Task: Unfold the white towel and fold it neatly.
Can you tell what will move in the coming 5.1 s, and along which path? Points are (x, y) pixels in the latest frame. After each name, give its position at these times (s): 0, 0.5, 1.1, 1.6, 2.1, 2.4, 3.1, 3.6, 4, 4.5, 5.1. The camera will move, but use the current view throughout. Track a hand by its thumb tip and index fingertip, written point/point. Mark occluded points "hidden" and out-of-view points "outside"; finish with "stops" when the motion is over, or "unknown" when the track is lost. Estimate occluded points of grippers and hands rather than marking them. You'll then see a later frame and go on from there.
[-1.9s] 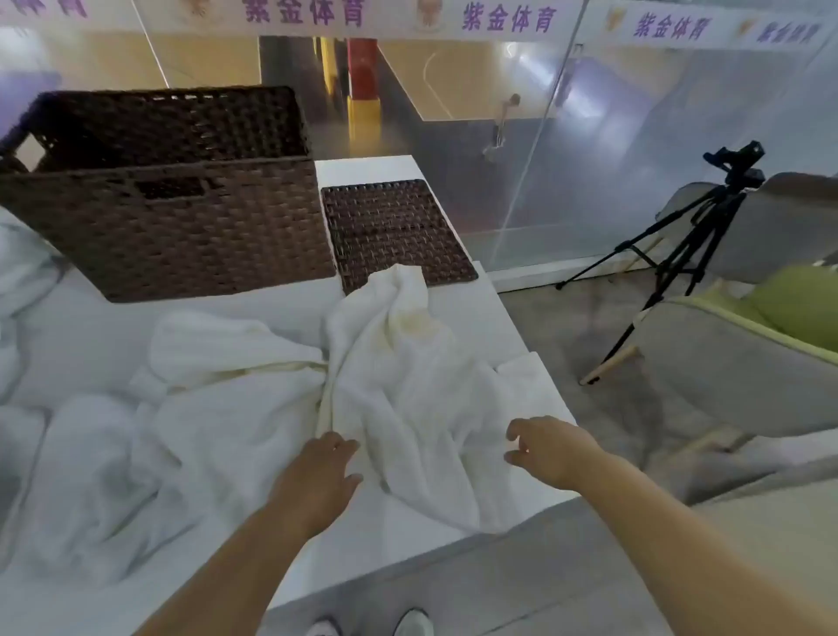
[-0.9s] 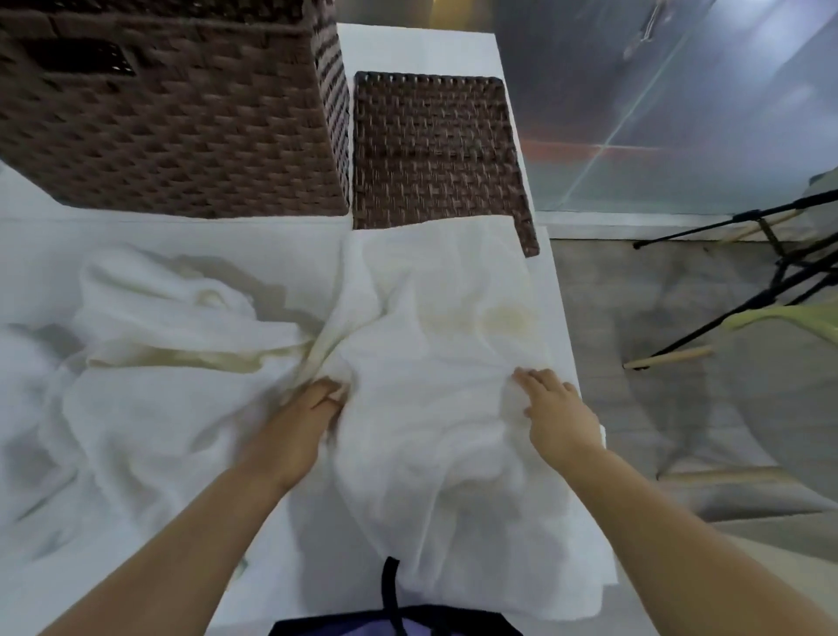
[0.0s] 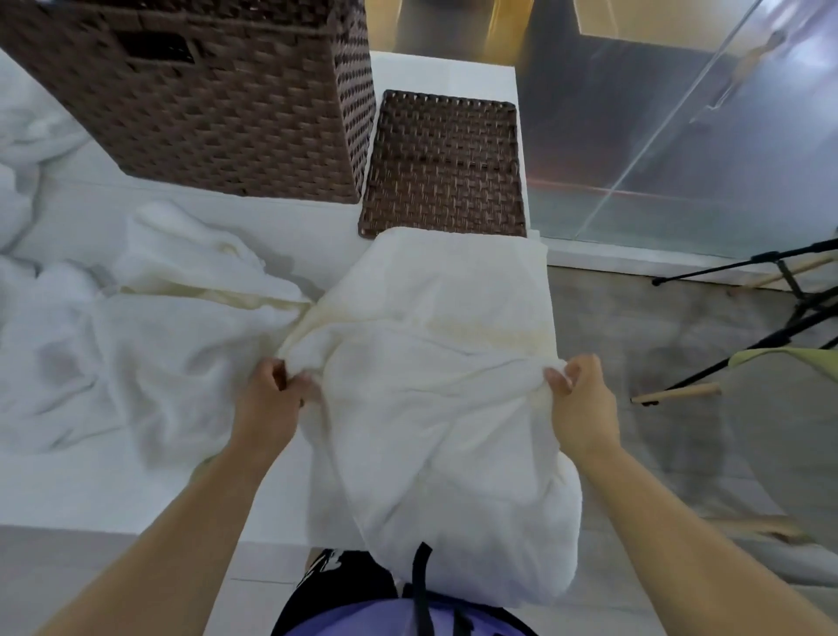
white towel with yellowish stain: (439, 407) (437, 412) (399, 387) (378, 486) outside outside (400, 444) (423, 397) (415, 388) (414, 391) (416, 374)
left hand: (307, 370)/(295, 376) (206, 231)/(204, 245) (43, 186)/(59, 196) outside outside outside/(30, 351) (264, 261)/(266, 259) (373, 368)/(363, 368) (358, 393)/(352, 339) (329, 524)/(335, 481) (305, 463)/(336, 446)
right hand: (553, 366)/(565, 379) (607, 309)/(599, 298) outside/(800, 187) outside outside (827, 589)/outside (604, 313)/(607, 317) (507, 368)/(509, 353) (478, 402)/(492, 351) (469, 525)/(473, 481) (512, 482)/(495, 469)

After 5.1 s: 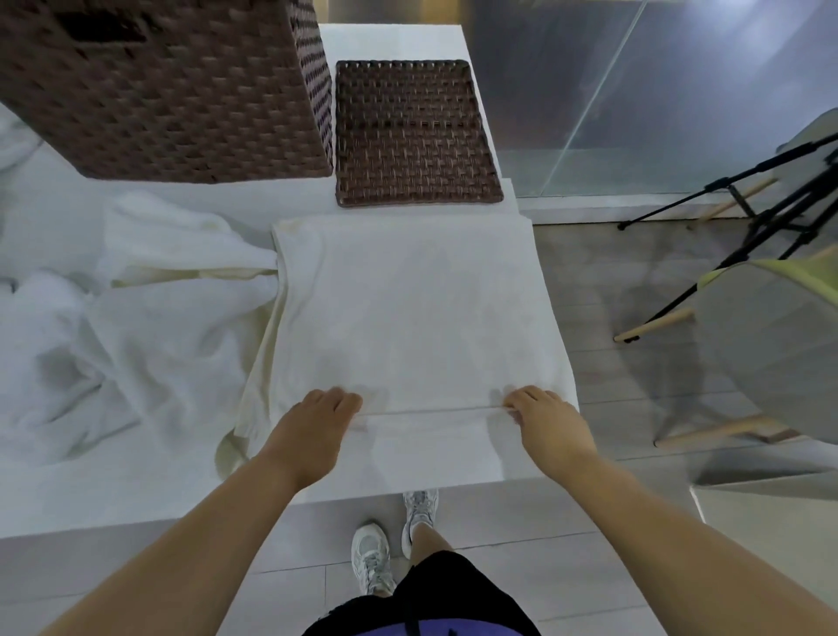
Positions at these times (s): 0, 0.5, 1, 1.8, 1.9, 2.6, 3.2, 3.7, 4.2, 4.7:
white towel with yellowish stain: (419, 321) (427, 232) (404, 279) (406, 316) (407, 317) (411, 311) (411, 312) (441, 210) (475, 265) (478, 50)
left hand: (327, 422)/(353, 403) (266, 175)/(294, 166) (260, 370)/(296, 369) (319, 414)/(310, 421) (330, 418)/(313, 421) (337, 438)/(324, 427) (320, 402)/(322, 410) (275, 142)/(285, 141) (244, 38)/(259, 56) outside
right hand: (523, 406)/(505, 400) (609, 216)/(578, 209) (549, 405)/(509, 376) (471, 448)/(486, 412) (471, 458)/(492, 425) (494, 396)/(499, 399) (503, 398)/(504, 394) (612, 193)/(624, 181) (734, 70)/(734, 74) (751, 29)/(724, 35)

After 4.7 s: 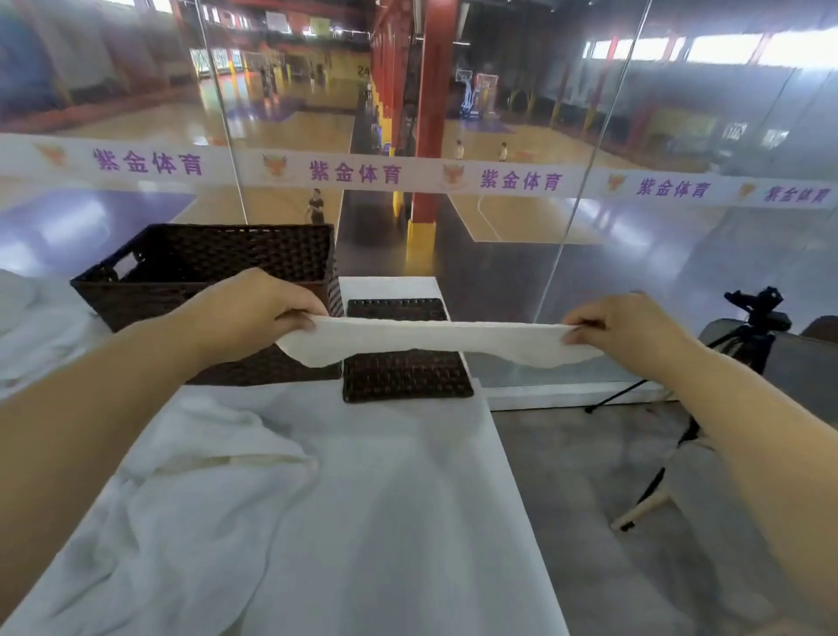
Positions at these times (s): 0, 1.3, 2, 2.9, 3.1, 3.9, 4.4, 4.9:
white towel with yellowish stain: (439, 341) (437, 549) (422, 536) (439, 551) (441, 553) (457, 490) (452, 511) (449, 535)
left hand: (312, 319)/(327, 317) (367, 488)/(365, 486) (383, 485)/(394, 472) (409, 502)/(395, 488) (409, 510)/(397, 510) (414, 466)/(423, 428) (413, 429)/(413, 416) (399, 536)/(408, 523)
right hand: (566, 331)/(557, 332) (509, 492)/(506, 490) (495, 523)/(499, 498) (486, 550)/(506, 529) (485, 560)/(503, 559) (498, 503)/(514, 465) (508, 448)/(525, 436) (480, 552)/(475, 532)

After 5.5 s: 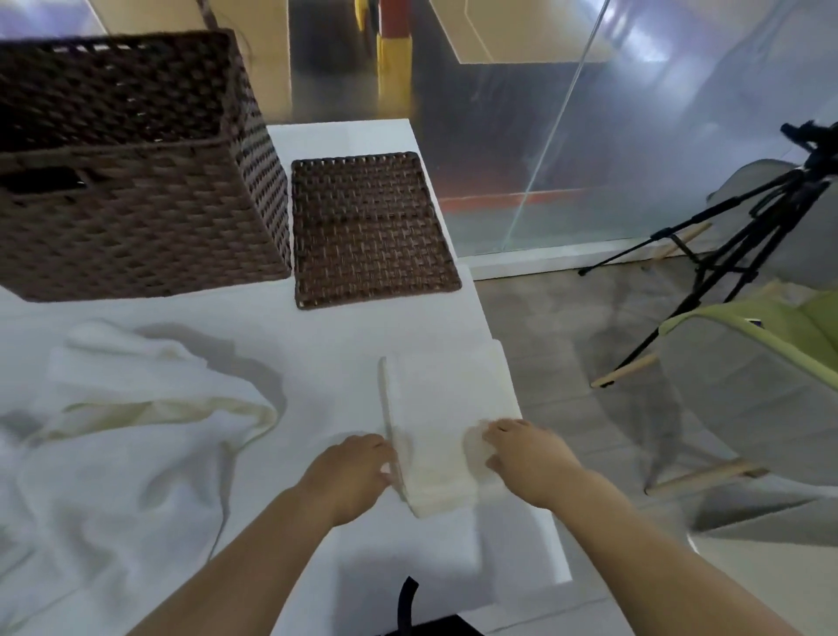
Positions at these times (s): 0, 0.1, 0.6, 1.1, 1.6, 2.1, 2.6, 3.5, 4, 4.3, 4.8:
white towel with yellowish stain: (449, 424) (451, 425) (478, 411) stops
white towel with cream edge: (144, 446) (144, 446) (144, 446) (123, 454) (88, 432) (197, 443) (227, 437) (90, 420) (49, 469) (65, 503) outside
left hand: (396, 466)/(401, 444) (378, 467)/(380, 449) (125, 500)/(134, 495) (50, 461)/(58, 446) outside (94, 468)/(64, 505) (178, 445)/(164, 421) outside outside outside unknown
right hand: (489, 454)/(483, 434) (473, 437)/(469, 418) (300, 444)/(307, 411) (199, 414)/(206, 417) (197, 281)/(205, 310) (327, 444)/(348, 436) (312, 481)/(341, 434) (317, 295)/(318, 318) (359, 309)/(353, 324) (361, 344)/(367, 349) (240, 219)/(223, 191)

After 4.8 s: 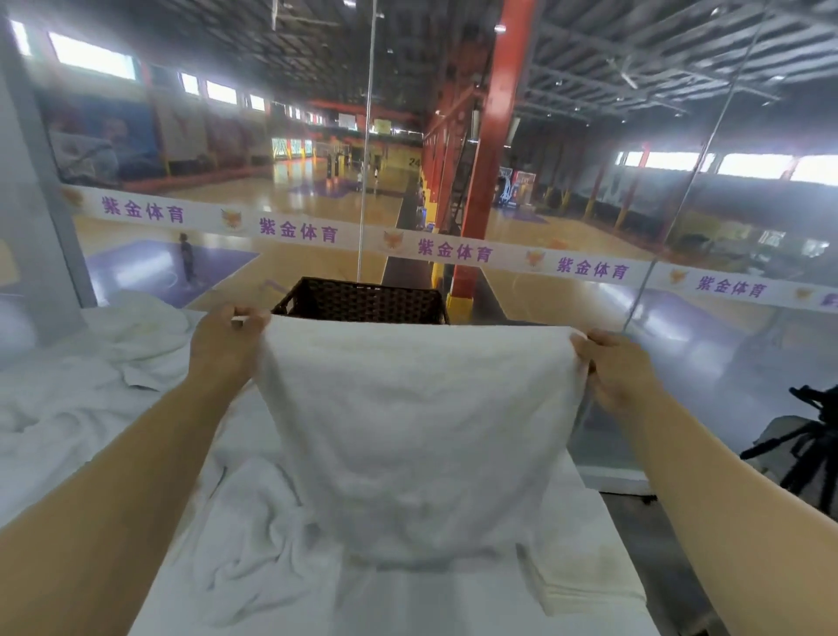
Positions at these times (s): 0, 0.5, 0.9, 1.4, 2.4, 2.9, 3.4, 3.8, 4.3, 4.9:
white towel with cream edge: (422, 439) (433, 490) (439, 550) (399, 606) (379, 542) (389, 540) (391, 543) (389, 525) (390, 508) (398, 482)
left hand: (260, 306)/(258, 310) (272, 377)/(266, 362) (254, 403)/(260, 412) (276, 443)/(273, 448) (346, 519)/(343, 499) (336, 544)/(343, 518) outside (312, 606)/(319, 599) (321, 578)/(334, 580) (291, 544)/(319, 548)
right hand: (569, 339)/(566, 332) (605, 378)/(622, 380) (622, 428)/(645, 446) (542, 469)/(556, 484) (452, 546)/(460, 532) (453, 585)/(455, 543) outside/(459, 609) outside/(458, 614) (485, 581)/(470, 589) (487, 520)/(471, 525)

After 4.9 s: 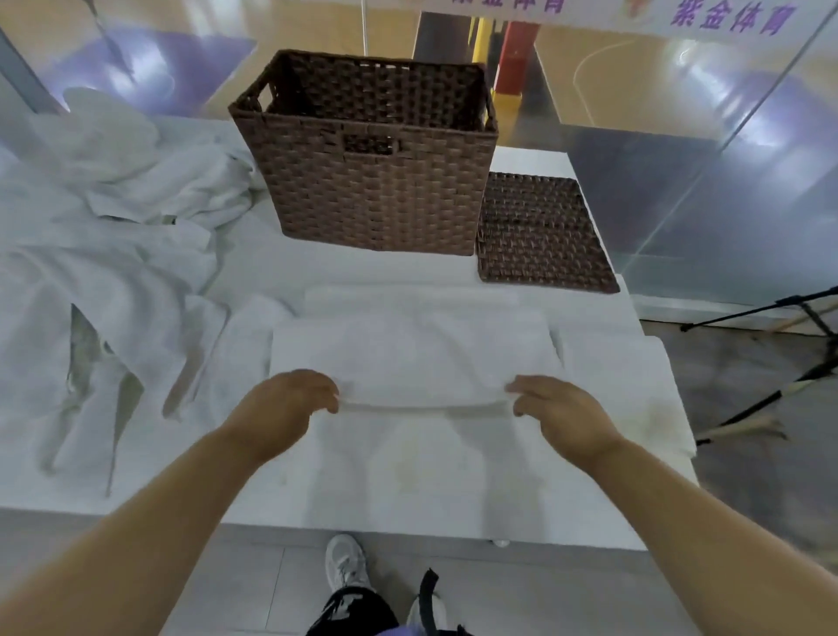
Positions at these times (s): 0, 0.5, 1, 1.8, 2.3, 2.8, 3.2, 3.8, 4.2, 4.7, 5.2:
white towel with cream edge: (416, 351) (411, 380) (413, 380) (432, 193) (433, 202) (454, 129) (428, 339) (434, 338) (428, 348) stops
left hand: (293, 416)/(326, 420) (334, 495)/(328, 489) (355, 452)/(333, 464) (309, 86)/(306, 96) (280, 40)/(300, 33) (291, 43)/(319, 50) (321, 344)/(338, 340) (349, 273)/(361, 278) (387, 294)/(381, 294) (389, 285)/(384, 284) (434, 303)/(427, 298)
right hand: (526, 396)/(505, 399) (487, 486)/(483, 456) (501, 494)/(495, 483) (586, 100)/(583, 115) (623, 59)/(629, 42) (629, 82)/(607, 85) (536, 366)/(533, 371) (537, 313)/(524, 308) (505, 321)/(506, 322) (500, 304)/(510, 307) (445, 392)/(466, 363)

